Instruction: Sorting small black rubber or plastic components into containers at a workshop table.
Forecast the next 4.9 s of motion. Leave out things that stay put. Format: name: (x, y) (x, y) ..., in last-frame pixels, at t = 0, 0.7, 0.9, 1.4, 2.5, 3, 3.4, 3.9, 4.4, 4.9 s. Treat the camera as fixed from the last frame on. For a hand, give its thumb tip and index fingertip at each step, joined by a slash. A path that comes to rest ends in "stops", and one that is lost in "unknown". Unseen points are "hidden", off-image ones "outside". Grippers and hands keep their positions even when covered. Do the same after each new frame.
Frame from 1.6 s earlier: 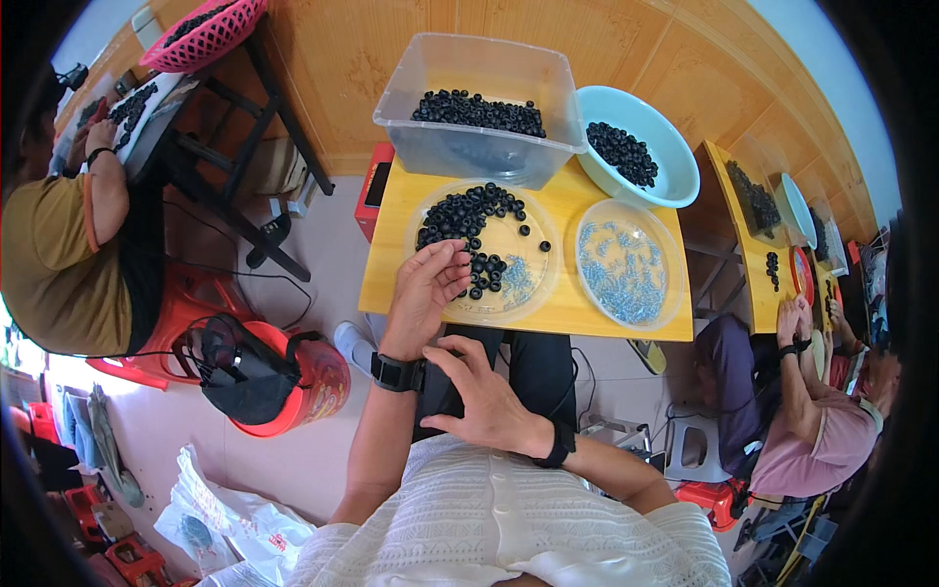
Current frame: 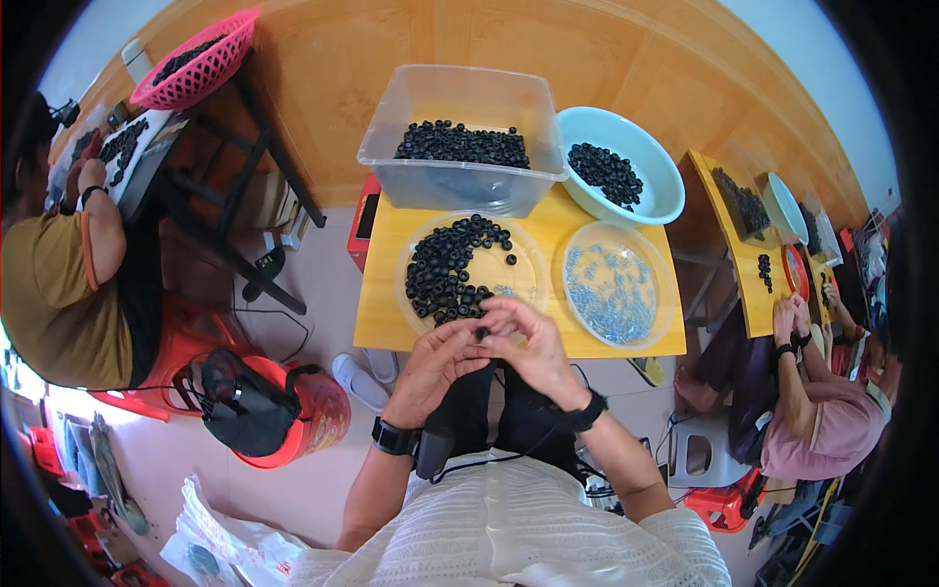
small black plastic wheel: (481, 333) (457, 353) (454, 352) (460, 343) (495, 302) (480, 320) (482, 322) (480, 322) (479, 321) hidden
tiny silver metal pin: hidden hidden hidden (514, 278) (508, 286) (509, 285) (507, 291) (510, 288) (527, 284) (495, 324)
left hand: (465, 335)/(477, 324) (446, 351)/(456, 341) (443, 349)/(453, 340) (450, 341)/(461, 330) (497, 286)/(502, 291) (502, 286)/(504, 287) (501, 287)/(505, 291) (501, 285)/(504, 295) (500, 289)/(503, 287) (485, 326)/(490, 324)
right hand: (489, 339)/(487, 309) (506, 295)/(504, 286) (515, 285)/(506, 275) (523, 285)/(512, 275) (515, 290)/(517, 272) (518, 289)/(520, 271) (512, 293)/(512, 290) (519, 293)/(516, 287) (531, 290)/(530, 283) (510, 327)/(505, 321)

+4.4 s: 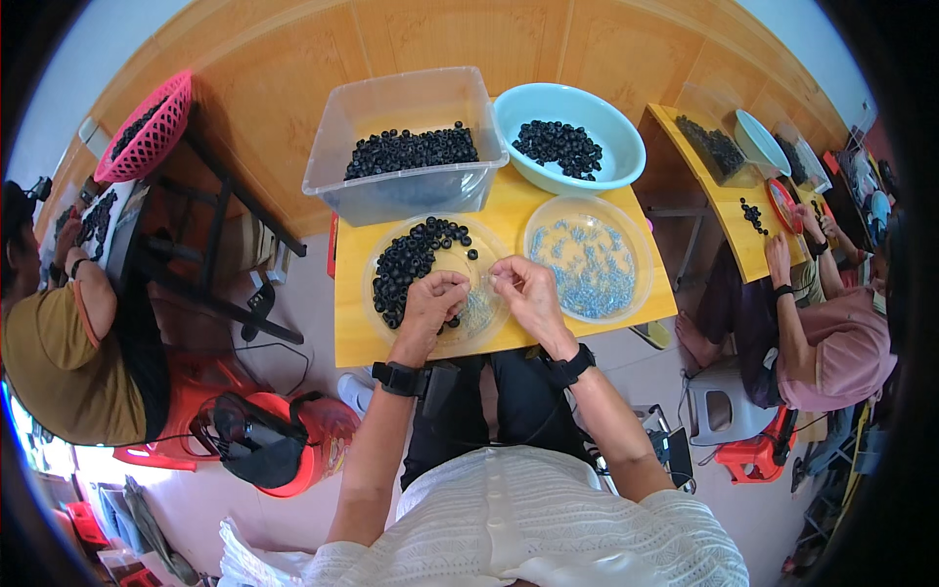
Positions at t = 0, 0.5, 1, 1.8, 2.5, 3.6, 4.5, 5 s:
small black plastic wheel: (452, 321) hidden hidden (448, 339) (449, 349) (427, 356) (426, 359) (424, 345)
tiny silver metal pin: (491, 276) (463, 322) (465, 337) (471, 338) (456, 352) hidden hidden hidden
left hand: (466, 286)/(470, 284) (455, 326)/(461, 323) (459, 334)/(464, 334) (435, 324)/(459, 326) (444, 349)/(454, 333) (421, 358)/(424, 347) (418, 359)/(420, 348) (414, 348)/(416, 336)
right hand: (497, 281)/(495, 274) (476, 323)/(471, 318) (471, 343)/(469, 329) (479, 338)/(481, 330) (468, 354)/(463, 348) (487, 249)/(481, 243) (463, 241)/(460, 240) (468, 266)/(460, 263)

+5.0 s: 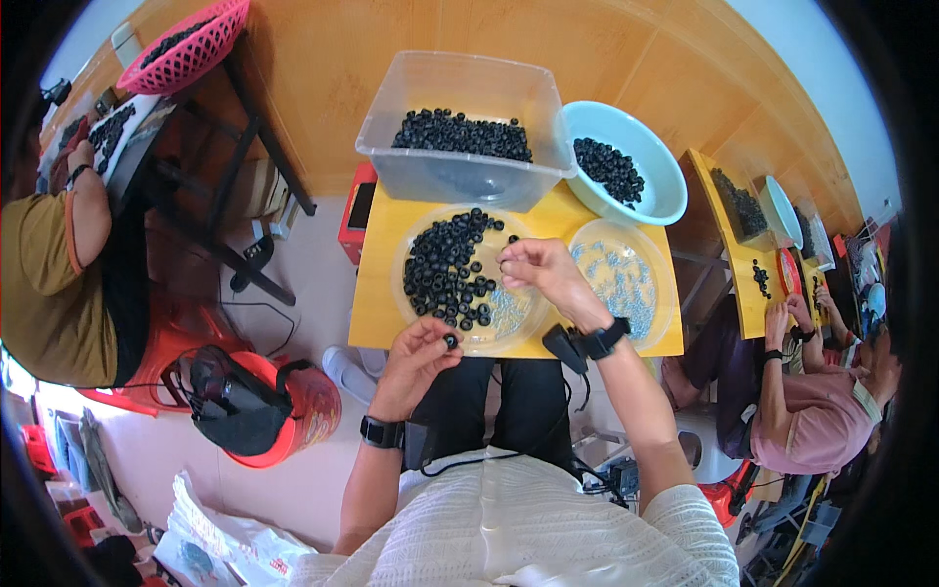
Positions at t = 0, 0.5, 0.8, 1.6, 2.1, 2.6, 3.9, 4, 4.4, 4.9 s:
small black plastic wheel: (450, 340) (475, 338) (481, 339) (493, 333) (493, 326) (500, 336) (490, 339) stops
left hand: (441, 341)/(444, 329) (467, 341)/(470, 326) (474, 344)/(475, 328) (489, 341)/(489, 330) (488, 334)/(488, 326) (490, 337)/(495, 327) (481, 343)/(483, 331) stops
right hand: (508, 269)/(500, 264) (500, 335)/(489, 323) (499, 340)/(492, 330) (504, 334)/(504, 326) (496, 346)/(500, 328) (505, 347)/(512, 335) (497, 351)/(501, 339) (496, 351)/(500, 336) (504, 341)/(500, 328) (505, 338)/(501, 336)

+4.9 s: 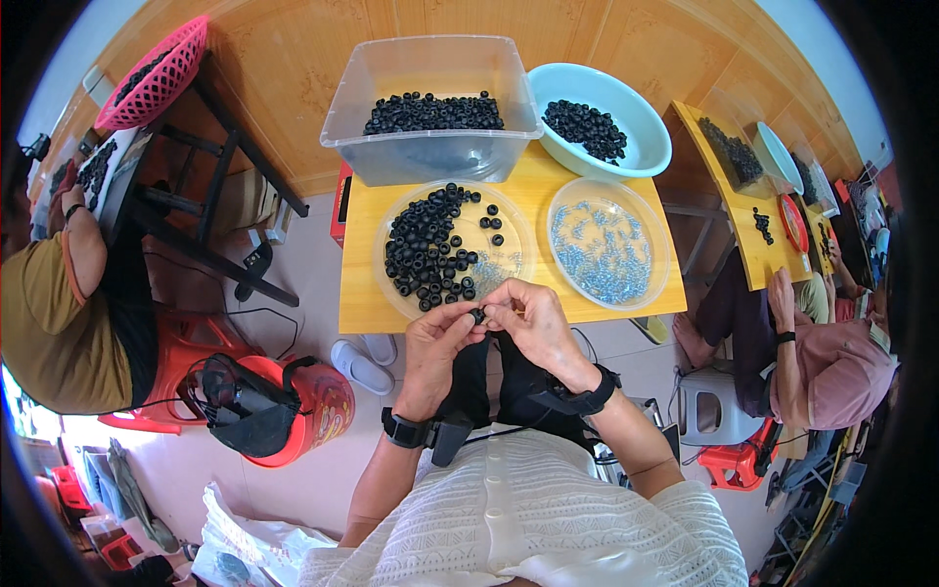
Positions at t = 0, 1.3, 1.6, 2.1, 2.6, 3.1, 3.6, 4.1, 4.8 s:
small black plastic wheel: (477, 316) (477, 310) (479, 313) (481, 324) (474, 335) hidden hidden hidden hidden
left hand: (470, 319)/(474, 304) (473, 316)/(473, 299) (474, 319)/(473, 305) (475, 330)/(475, 311) (466, 338)/(453, 327) (459, 319)/(488, 330) (449, 318)/(474, 331) (455, 322)/(481, 334) (444, 322)/(472, 341)
right hand: (491, 307)/(487, 306) (491, 311)/(487, 306) (491, 316)/(488, 310) (492, 325)/(489, 318) (479, 349)/(467, 329) (464, 375)/(456, 354) (459, 377)/(449, 358) (462, 379)/(456, 364) (457, 383)/(451, 371)

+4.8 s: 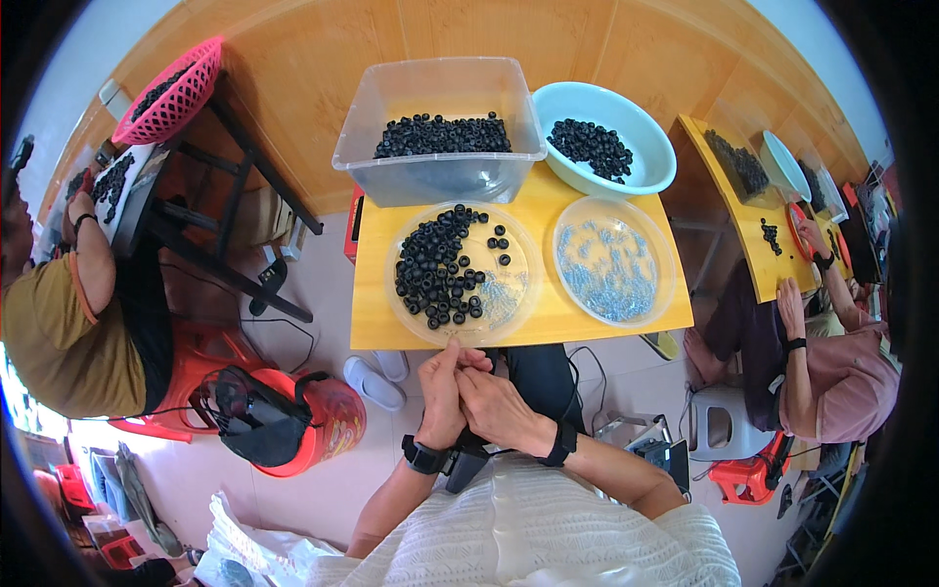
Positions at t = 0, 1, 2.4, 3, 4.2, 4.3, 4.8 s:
small black plastic wheel: hidden hidden hidden (452, 344) (471, 348) (465, 348) (436, 345)
left hand: (452, 340)/(479, 358) (439, 332)/(456, 333) unknown
right hand: (464, 399)/(458, 387) (524, 260)/(513, 248) (503, 259)/(498, 254) (497, 269)/(494, 254) (477, 354)/(480, 349) (484, 362)/(477, 351) (534, 287)/(530, 280)

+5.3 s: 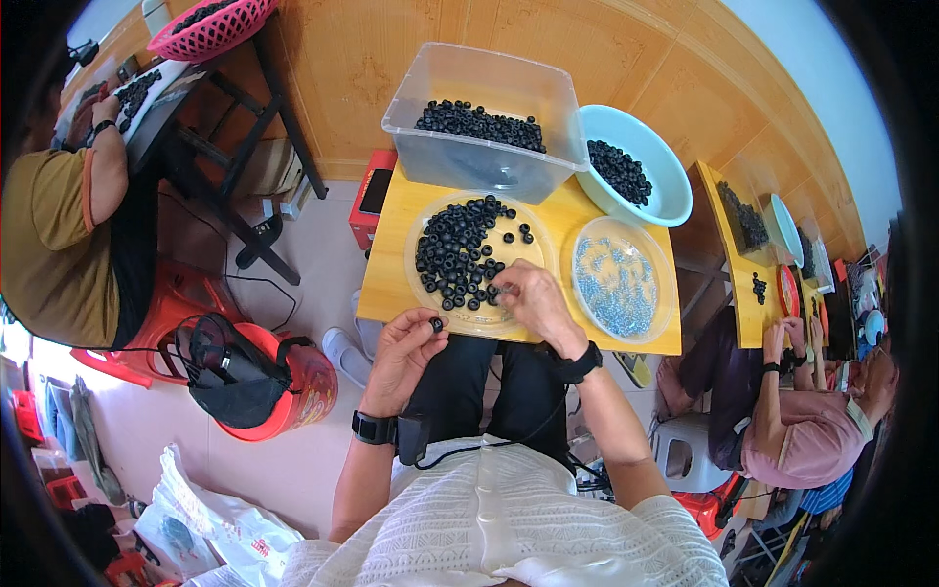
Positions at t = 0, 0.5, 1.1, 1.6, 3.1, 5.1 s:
small black plastic wheel: (436, 324) (440, 323) (437, 324) (455, 314) (490, 324) (491, 327)
left hand: (425, 325)/(433, 312) (429, 325)/(436, 312) (427, 324)/(433, 312) (446, 317)/(451, 304) (486, 330)/(487, 317) (488, 332)/(490, 320)
right hand: (506, 297)/(501, 288) (499, 235)/(492, 230) (486, 239)/(482, 233) (502, 273)/(493, 269) (502, 325)/(497, 322) (504, 325)/(500, 319)

